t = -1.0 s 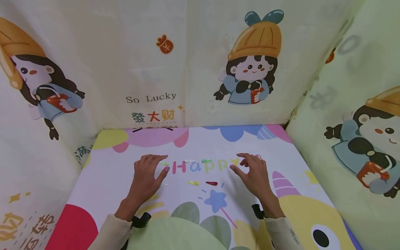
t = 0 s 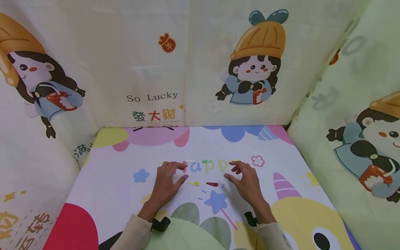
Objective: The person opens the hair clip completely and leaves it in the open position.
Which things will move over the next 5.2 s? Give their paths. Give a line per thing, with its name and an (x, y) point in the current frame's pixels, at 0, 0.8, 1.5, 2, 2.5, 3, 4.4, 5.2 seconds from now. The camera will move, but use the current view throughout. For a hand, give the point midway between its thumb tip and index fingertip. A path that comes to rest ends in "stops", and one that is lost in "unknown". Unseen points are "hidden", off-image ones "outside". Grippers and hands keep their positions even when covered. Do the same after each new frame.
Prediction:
red hair clip: (212, 184) (212, 184) (212, 184) (211, 183) (212, 184) (212, 184) (211, 176) (210, 172)
left hand: (186, 172) (198, 180) (205, 182) (206, 183) (208, 184) (207, 185) (206, 178) (205, 174)
right hand: (227, 172) (222, 178) (219, 182) (217, 185) (218, 186) (216, 187) (216, 179) (214, 174)

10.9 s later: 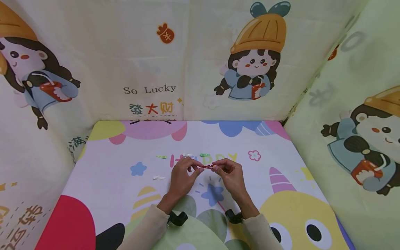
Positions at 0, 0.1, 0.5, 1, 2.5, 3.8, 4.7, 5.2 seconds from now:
red hair clip: (208, 167) (208, 167) (208, 167) (209, 170) (209, 174) (209, 175) (207, 176) hidden
left hand: (203, 169) (203, 168) (202, 169) (203, 172) (203, 175) (203, 175) (192, 173) (185, 173)
right hand: (212, 167) (212, 167) (212, 168) (212, 172) (213, 175) (211, 176) (206, 173) (201, 174)

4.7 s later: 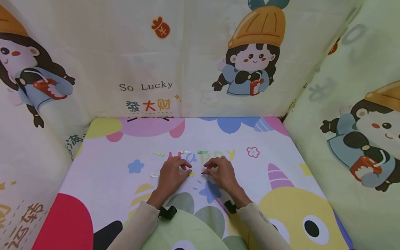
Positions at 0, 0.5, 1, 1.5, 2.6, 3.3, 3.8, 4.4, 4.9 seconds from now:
yellow hair clip: (191, 174) (191, 174) (191, 174) (189, 173) (188, 173) (188, 163) stops
left hand: (190, 170) (182, 171) (182, 172) (182, 174) (181, 175) (181, 165) (182, 163) stops
right hand: (203, 170) (199, 171) (194, 174) (193, 176) (192, 176) (192, 165) stops

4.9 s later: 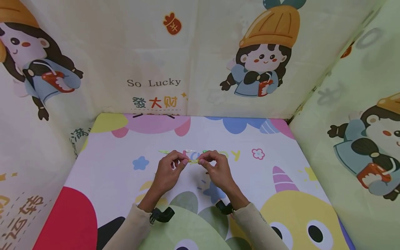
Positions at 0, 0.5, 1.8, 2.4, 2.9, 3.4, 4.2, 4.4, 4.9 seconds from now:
yellow hair clip: (194, 161) (194, 161) (194, 166) (193, 169) stops
left hand: (187, 161) (188, 161) (189, 168) (189, 171) stops
right hand: (198, 162) (197, 161) (196, 167) (195, 171) stops

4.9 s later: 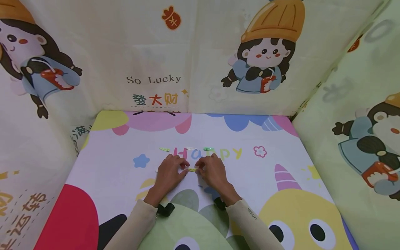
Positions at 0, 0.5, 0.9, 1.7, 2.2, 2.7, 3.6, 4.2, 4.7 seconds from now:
white hair clip: (158, 171) (158, 171) (158, 171) (158, 171) (162, 170) (163, 170) (167, 165) (171, 161) (172, 158)
left hand: (187, 170) (180, 169) (174, 168) (155, 168) (153, 170) (155, 173) (162, 169) (169, 164) (169, 158)
right hand: (196, 169) (190, 167) (184, 166) (172, 170) (167, 171) (168, 172) (169, 166) (170, 163) (173, 162)

